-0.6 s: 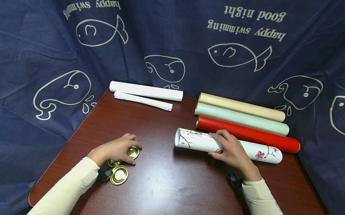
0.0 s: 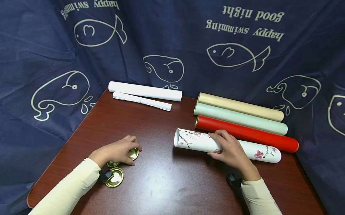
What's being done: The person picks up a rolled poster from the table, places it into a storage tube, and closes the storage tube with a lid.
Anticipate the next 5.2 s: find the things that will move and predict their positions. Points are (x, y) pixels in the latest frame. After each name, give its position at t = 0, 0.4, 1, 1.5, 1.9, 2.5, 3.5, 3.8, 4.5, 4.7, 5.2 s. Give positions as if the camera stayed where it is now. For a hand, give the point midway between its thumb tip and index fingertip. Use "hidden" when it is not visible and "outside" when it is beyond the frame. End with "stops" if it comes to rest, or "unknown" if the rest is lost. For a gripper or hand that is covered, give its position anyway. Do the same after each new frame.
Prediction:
white floral storage tube: (227, 145) (228, 145) (228, 146) (227, 148) (227, 149) (226, 151) (245, 150) (248, 149) stops
gold metal lid: (132, 153) (132, 150) (154, 139) (173, 140) (174, 142) (173, 146) (191, 138) (195, 137) stops
left hand: (140, 159) (141, 154) (162, 141) (180, 141) (180, 142) (178, 147) (160, 140) (142, 135) (124, 119) (128, 113) (144, 104)
right hand: (213, 144) (212, 145) (213, 145) (212, 148) (211, 148) (208, 151) (223, 145) (225, 143) (242, 128) (241, 121) (235, 114)

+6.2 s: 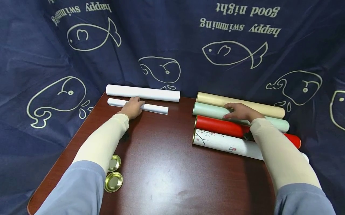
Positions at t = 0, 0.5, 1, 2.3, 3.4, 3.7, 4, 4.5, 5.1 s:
mint green storage tube: (241, 117) (240, 117) (240, 117) (253, 132) (240, 149) (238, 149) (235, 147) (228, 145) (225, 144)
thin rolled white poster: (138, 106) (136, 109) (135, 108) (121, 124) (135, 132) (132, 132) (137, 135) (141, 139) (154, 136)
left hand: (146, 106) (144, 109) (142, 108) (129, 124) (142, 131) (142, 132) (146, 136) (156, 140) (170, 138)
right hand: (226, 112) (224, 114) (222, 114) (236, 128) (224, 146) (223, 146) (220, 147) (215, 147) (214, 144)

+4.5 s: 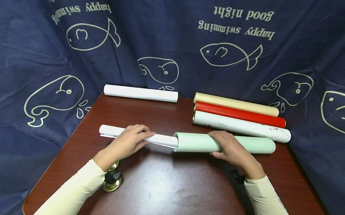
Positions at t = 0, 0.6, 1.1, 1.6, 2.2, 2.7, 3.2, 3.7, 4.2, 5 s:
thin rolled white poster: (141, 137) (154, 134) (159, 136) (161, 138) (166, 138) (170, 140) (168, 138) stops
left hand: (155, 139) (169, 136) (174, 139) (167, 141) (157, 139) (173, 143) (160, 139) (168, 142) (167, 140) (165, 142)

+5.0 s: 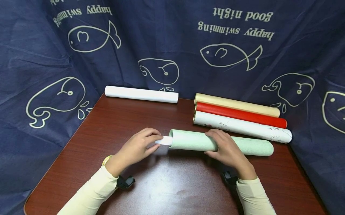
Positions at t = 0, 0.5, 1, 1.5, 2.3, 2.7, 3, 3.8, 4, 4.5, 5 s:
mint green storage tube: (222, 143) (222, 144) (222, 143) (230, 145) (230, 145) (230, 145) (227, 145) (221, 149) stops
gold metal lid: (109, 163) (109, 163) (109, 163) (109, 163) (111, 160) (114, 154) (129, 150) (166, 143) (167, 143) stops
left hand: (165, 142) (175, 146) (162, 143) (133, 146) (121, 162) (124, 156) (136, 150) (170, 140) (171, 140) (171, 142) (172, 143)
right hand: (209, 144) (209, 144) (210, 144) (215, 145) (216, 144) (215, 145) (212, 146) (206, 150) (206, 150) (204, 149) (203, 152)

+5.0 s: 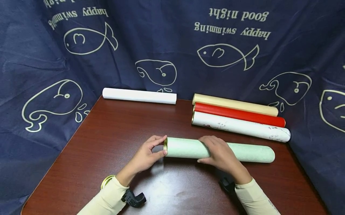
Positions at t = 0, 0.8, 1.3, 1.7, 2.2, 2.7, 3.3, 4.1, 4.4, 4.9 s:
mint green storage tube: (220, 150) (246, 145) (244, 142) (241, 140) stops
thick rolled white poster: (140, 96) (140, 96) (140, 96) (140, 96) (140, 96) (140, 96) (140, 96) (139, 99) (138, 103) (137, 106)
gold metal lid: (166, 147) (193, 134) (191, 130) stops
left hand: (170, 144) (131, 143) (117, 141) (113, 138) (116, 127) (133, 113) (150, 102) (150, 103) (149, 104) (146, 106)
right hand: (202, 152) (226, 141) (225, 136) (238, 139) (247, 134) (240, 108) (231, 103) (229, 103) stops

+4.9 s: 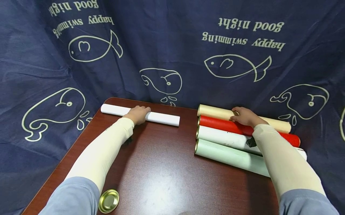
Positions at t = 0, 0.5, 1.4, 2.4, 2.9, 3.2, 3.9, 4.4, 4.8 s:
beige storage tube: (244, 118) (244, 119) (245, 120) (244, 119) (243, 120) (244, 120) (254, 112) (270, 150) (264, 168)
thick rolled white poster: (140, 115) (140, 116) (139, 118) (139, 118) (139, 118) (139, 119) (137, 120) (135, 122) (126, 129)
left hand: (150, 114) (150, 116) (148, 120) (147, 121) (148, 121) (148, 121) (147, 122) (144, 123) (135, 130)
right hand: (235, 114) (233, 114) (232, 115) (228, 114) (227, 116) (227, 116) (232, 108) (246, 140) (240, 157)

